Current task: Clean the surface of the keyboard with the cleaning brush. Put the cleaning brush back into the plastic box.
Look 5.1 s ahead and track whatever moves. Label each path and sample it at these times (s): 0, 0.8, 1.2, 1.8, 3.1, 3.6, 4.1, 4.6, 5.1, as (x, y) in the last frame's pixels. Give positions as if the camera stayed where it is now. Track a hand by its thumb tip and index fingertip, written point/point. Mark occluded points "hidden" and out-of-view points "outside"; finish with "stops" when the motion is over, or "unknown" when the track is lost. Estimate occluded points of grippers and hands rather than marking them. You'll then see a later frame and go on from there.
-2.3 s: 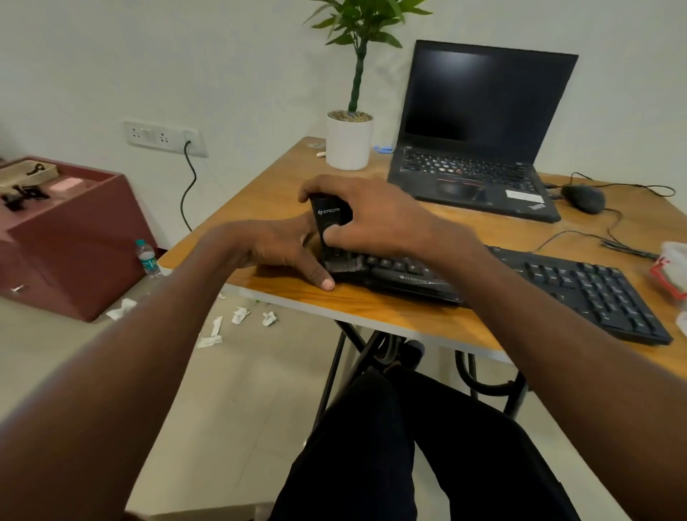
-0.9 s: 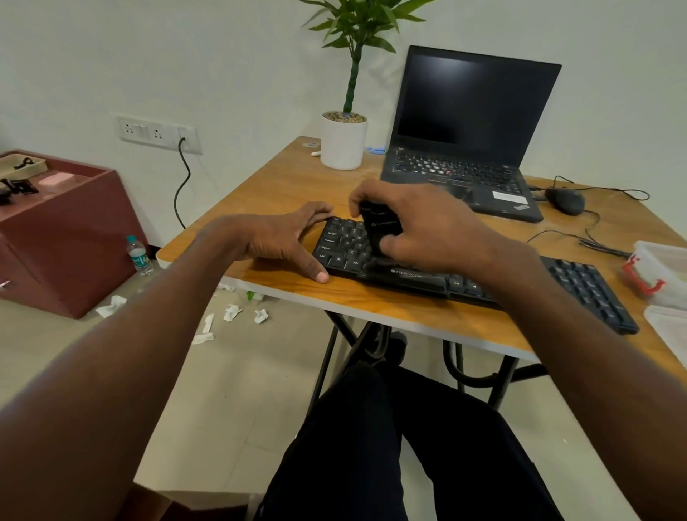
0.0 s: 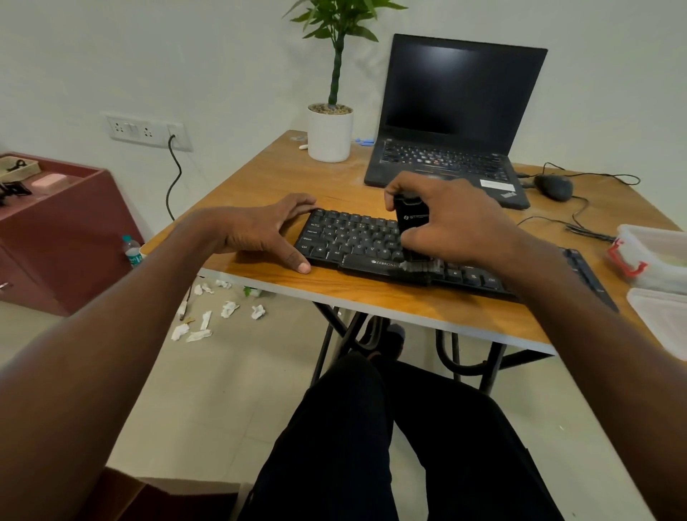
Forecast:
black cleaning brush: (414, 229) (446, 228) (469, 239) (458, 244) (624, 232) outside outside outside outside
left hand: (304, 269)/(316, 204) (360, 267)/(367, 191) (374, 289)/(380, 216) (371, 289)/(379, 222) (390, 286)/(385, 226) (550, 312)/(523, 253) (663, 301)/(643, 275) (676, 283)/(671, 247) outside
right hand: (395, 235)/(378, 198) (439, 236)/(434, 195) (455, 251)/(432, 211) (451, 259)/(434, 223) (579, 237)/(623, 192) outside outside outside outside

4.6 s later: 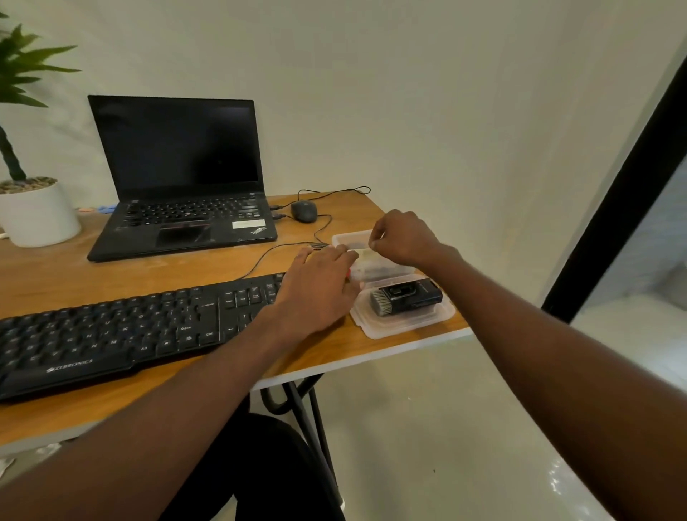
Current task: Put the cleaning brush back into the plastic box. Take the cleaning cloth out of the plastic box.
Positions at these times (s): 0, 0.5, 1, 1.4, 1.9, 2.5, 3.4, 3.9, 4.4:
black cleaning brush: (407, 297) (407, 297) (407, 297) (396, 273) (396, 285) (393, 296) stops
beige cleaning cloth: (372, 260) (372, 260) (372, 260) (372, 260) (372, 260) (372, 260) (361, 230) (189, 265) (50, 296)
left hand: (362, 276)/(356, 247) (413, 307)/(385, 278) (404, 299)/(379, 274) (396, 289)/(380, 252) (393, 297)/(375, 264) (364, 266)/(347, 240) (351, 250)/(332, 225) (169, 251)/(172, 248) (41, 300)/(56, 284)
right hand: (378, 244)/(374, 248) (403, 256)/(400, 256) (398, 243)/(390, 238) (382, 262)/(379, 261) (392, 275)/(373, 272) (377, 240)/(372, 240) (365, 220)/(370, 217) (208, 217)/(210, 230) (69, 275)/(65, 272)

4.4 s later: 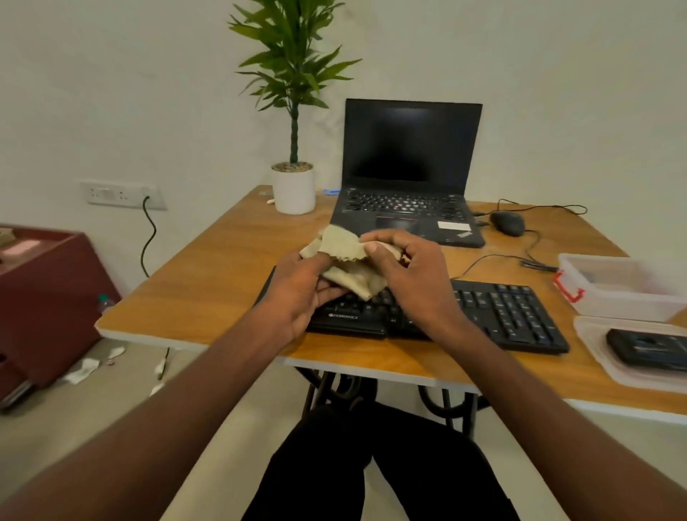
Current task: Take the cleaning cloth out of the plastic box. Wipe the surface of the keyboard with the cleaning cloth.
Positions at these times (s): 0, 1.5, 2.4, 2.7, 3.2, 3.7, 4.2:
beige cleaning cloth: (349, 261) (259, 252) (244, 263) (236, 269) (237, 272) (251, 268) (250, 258)
left hand: (330, 261)/(337, 251) (284, 328)/(279, 252) stops
right hand: (368, 248)/(362, 245) (314, 262)/(302, 251) (292, 267)/(276, 256) (307, 268)/(293, 268) (311, 276)/(288, 275) (322, 267)/(304, 268) (309, 263)/(286, 256)

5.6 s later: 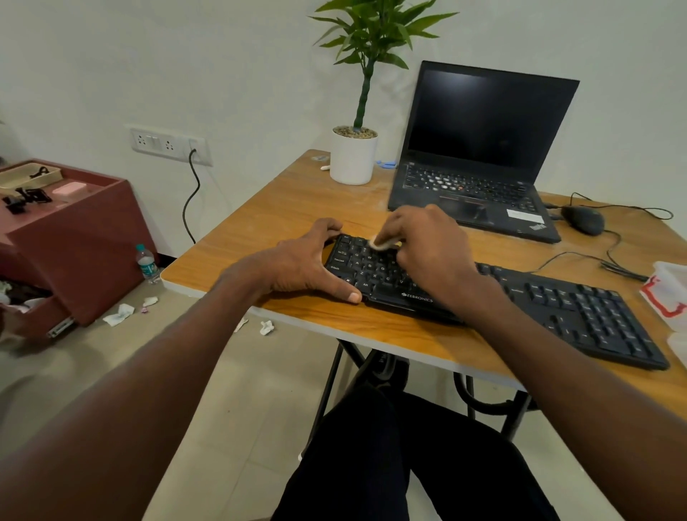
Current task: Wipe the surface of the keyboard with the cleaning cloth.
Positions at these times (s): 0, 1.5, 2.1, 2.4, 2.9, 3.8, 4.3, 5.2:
beige cleaning cloth: (382, 244) (409, 254) (411, 246) (402, 252) (396, 252) (436, 248) (426, 260) (453, 258)
left hand: (359, 301)/(349, 227) (360, 298)/(348, 228) (360, 298)/(347, 228) (360, 298)/(346, 227) (360, 297)/(346, 228) (404, 290)/(373, 228) (406, 290)/(373, 231) (404, 289)/(374, 234)
right hand: (397, 250)/(378, 242) (420, 255)/(407, 245) (419, 250)/(405, 249) (416, 255)/(396, 257) (399, 242)/(394, 242) (448, 253)/(438, 242) (440, 262)/(422, 252) (465, 272)/(448, 245)

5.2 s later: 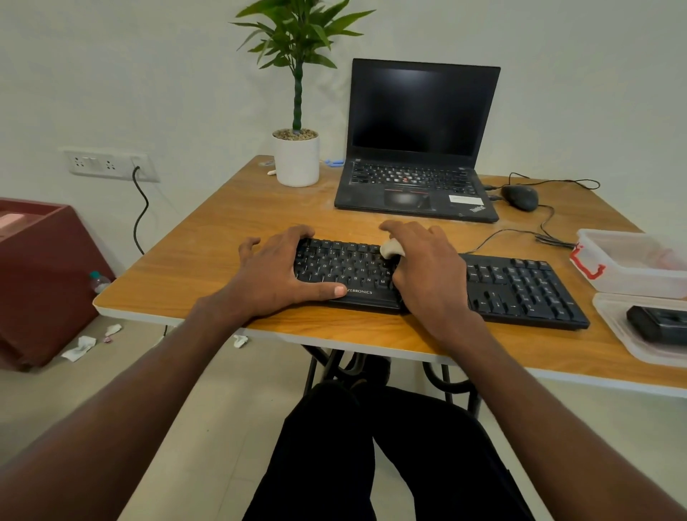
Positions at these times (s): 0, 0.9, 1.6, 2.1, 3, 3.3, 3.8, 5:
beige cleaning cloth: (391, 248) (389, 248) (390, 259) (420, 256) (442, 254) (427, 263) (432, 252) (474, 238)
left hand: (341, 285)/(314, 234) (358, 244)/(342, 241) (351, 251)/(345, 249) (346, 251)/(342, 248) (377, 264)/(364, 254) stops
right hand: (403, 260)/(384, 236) (398, 258)/(390, 235) (402, 262)/(397, 253) (424, 258)/(429, 249) (452, 260)/(448, 244) (434, 271)/(420, 250) (444, 253)/(437, 250) (475, 249)/(469, 230)

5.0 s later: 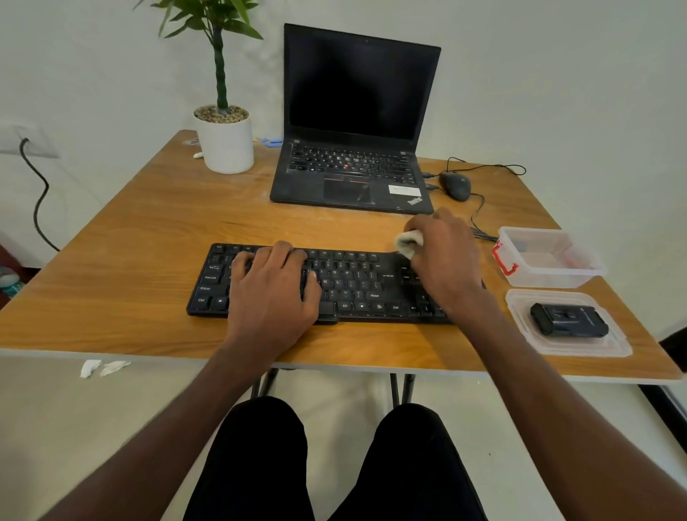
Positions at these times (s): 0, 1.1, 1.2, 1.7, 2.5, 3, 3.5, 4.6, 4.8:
beige cleaning cloth: (408, 242) (439, 262) (429, 263) (416, 266) (459, 257) (441, 257) (437, 259) (439, 262) (465, 262)
left hand: (308, 273)/(298, 260) (338, 276)/(318, 255) (363, 284)/(342, 257) (370, 289)/(348, 261) stops
right hand: (409, 252)/(404, 233) (443, 271)/(437, 253) (432, 271)/(422, 251) (425, 274)/(407, 257) (474, 259)/(457, 255) (449, 268)/(426, 254) (446, 268)/(423, 263) (450, 270)/(438, 265) (471, 261)/(470, 254)

